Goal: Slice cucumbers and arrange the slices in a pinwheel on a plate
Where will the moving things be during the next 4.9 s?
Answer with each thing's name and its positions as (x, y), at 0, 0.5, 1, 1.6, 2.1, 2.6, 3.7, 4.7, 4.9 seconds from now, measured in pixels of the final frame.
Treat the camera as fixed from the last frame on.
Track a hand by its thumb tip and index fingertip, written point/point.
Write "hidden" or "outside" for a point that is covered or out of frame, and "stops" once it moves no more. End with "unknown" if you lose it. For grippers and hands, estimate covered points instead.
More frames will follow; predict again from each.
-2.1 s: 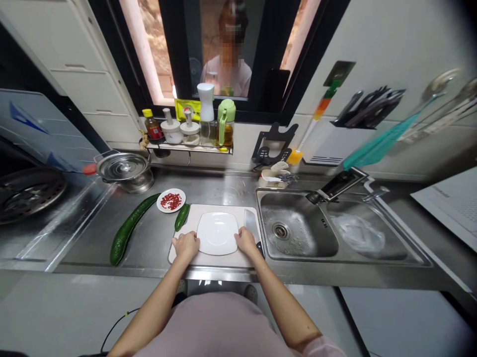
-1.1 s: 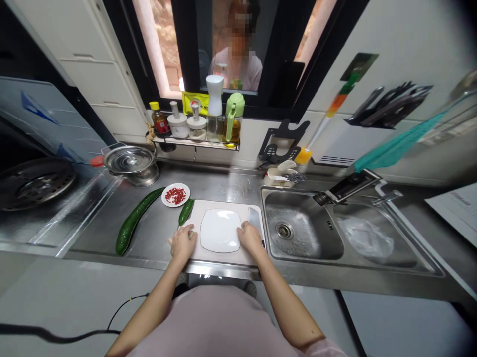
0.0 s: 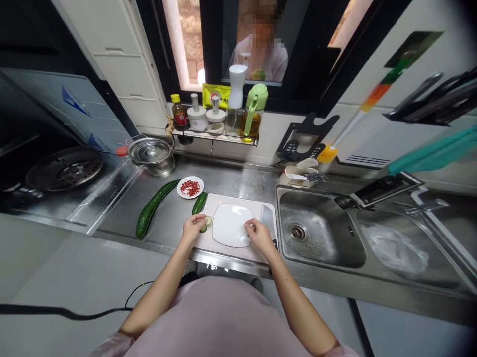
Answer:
thin cucumber slice: (208, 220) (229, 218) (232, 208) stops
left hand: (209, 218)/(206, 217) (231, 215)/(227, 206) (231, 204)/(233, 214) (233, 209)/(231, 212) (235, 211)/(231, 214) (235, 211)/(232, 212) (230, 209)/(230, 207) (233, 209)/(234, 205) (233, 209)/(234, 205)
right hand: (246, 224)/(245, 226) (232, 214)/(230, 215) (237, 208)/(234, 209) (238, 211)/(234, 212) stops

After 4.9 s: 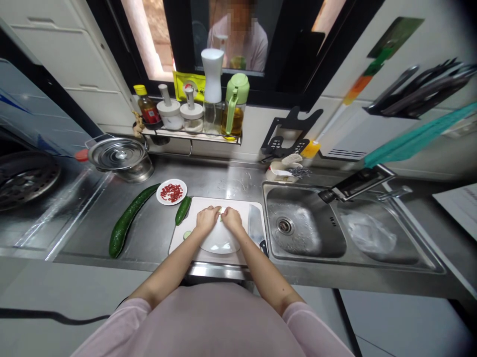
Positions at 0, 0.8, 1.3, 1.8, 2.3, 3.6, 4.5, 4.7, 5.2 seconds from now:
thin cucumber slice: (187, 235) (187, 235) (187, 235) (187, 235) (188, 235) (204, 229) (212, 227) (213, 225) (213, 223)
left hand: (219, 212)/(220, 207) (217, 211)/(218, 205) (188, 222)/(187, 217) (187, 235)/(183, 233) (186, 235)/(185, 232) (203, 225)/(200, 220) (212, 222)/(211, 215) stops
right hand: (224, 214)/(224, 214) (228, 215)/(228, 218) (242, 219)/(242, 224) (242, 225)/(243, 228) (242, 228)/(243, 231) (228, 225)/(228, 227) (216, 227)/(213, 227) (216, 227)/(215, 228) (216, 227)/(216, 230)

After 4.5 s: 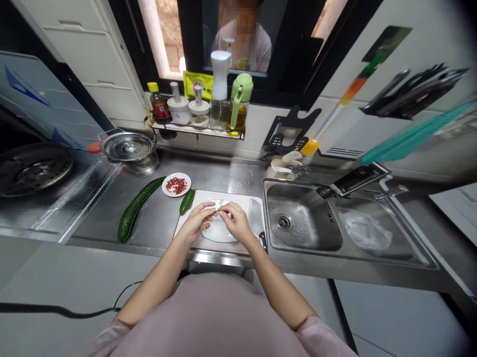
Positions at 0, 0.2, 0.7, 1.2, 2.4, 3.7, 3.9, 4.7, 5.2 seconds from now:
thin cucumber slice: (216, 211) (217, 210) (217, 208) (219, 209) (221, 204) stops
right hand: (220, 212)/(217, 213) (220, 213)/(219, 215) (220, 214)/(220, 217) (222, 214)/(221, 216) (226, 206)/(227, 205) (228, 204)/(230, 203) (229, 207)/(230, 208) stops

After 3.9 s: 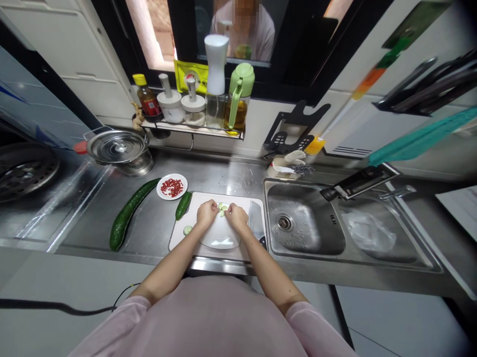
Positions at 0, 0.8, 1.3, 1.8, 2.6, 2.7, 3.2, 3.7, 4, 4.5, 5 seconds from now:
thin cucumber slice: (187, 230) (187, 230) (187, 230) (187, 230) (187, 230) (187, 230) (187, 230) (187, 230) (188, 230) (188, 230) (206, 219)
left hand: (217, 209)/(217, 208) (218, 207)/(217, 207) (219, 209)/(217, 208) (219, 209)/(217, 207) (203, 199)/(201, 199) (194, 202)/(194, 202) (181, 217)/(181, 217) (188, 230)/(184, 227) (187, 230)/(185, 227) (186, 230)/(186, 228) (204, 218)/(201, 211)
right hand: (227, 211)/(228, 211) (225, 211)/(227, 212) (225, 212)/(227, 213) (228, 207)/(230, 208) (240, 203)/(241, 208) (246, 206)/(246, 211) (251, 217)/(251, 221) (252, 220)/(252, 225) (250, 222)/(250, 224) (247, 223)/(247, 225) (235, 216)/(236, 218)

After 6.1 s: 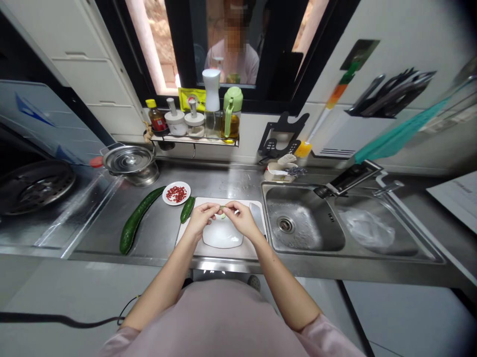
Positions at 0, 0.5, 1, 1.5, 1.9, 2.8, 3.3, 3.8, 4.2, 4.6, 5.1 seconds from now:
thin cucumber slice: (221, 209) (222, 211) (223, 212) (225, 213) (225, 213) (228, 219) (230, 224) (232, 231) stops
left hand: (220, 205)/(219, 207) (223, 208)/(220, 208) (223, 211)/(220, 211) (222, 214)/(221, 212) (223, 216)/(223, 213) (223, 218)/(226, 215) (225, 223)/(227, 219) (233, 226)/(233, 224) (233, 226)/(232, 223) (233, 226)/(232, 221) (233, 227)/(234, 226)
right hand: (223, 209)/(223, 211) (223, 207)/(224, 212) (223, 209)/(226, 216) (224, 211)/(227, 217) (225, 213)/(228, 218) (227, 217)/(228, 219) (230, 222)/(232, 225) (231, 227)/(235, 232) (237, 229)/(237, 232) (236, 231)/(239, 231) (236, 234)/(236, 233)

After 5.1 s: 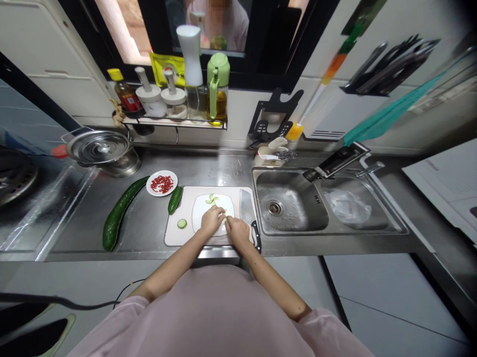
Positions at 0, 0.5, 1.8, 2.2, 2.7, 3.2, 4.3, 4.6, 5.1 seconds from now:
left hand: (224, 214)/(225, 213) (225, 213)/(225, 212) (225, 212)/(225, 211) (225, 212)/(226, 211) (225, 211)/(228, 211) (214, 206)/(215, 204) (175, 221)/(175, 219) (181, 222)/(178, 221) (181, 222)/(179, 221)
right hand: (227, 221)/(228, 221) (227, 220)/(228, 219) (227, 220)/(228, 218) (227, 221)/(228, 218) (228, 220)/(229, 217) (245, 209)/(245, 206) (246, 209)/(245, 206) stops

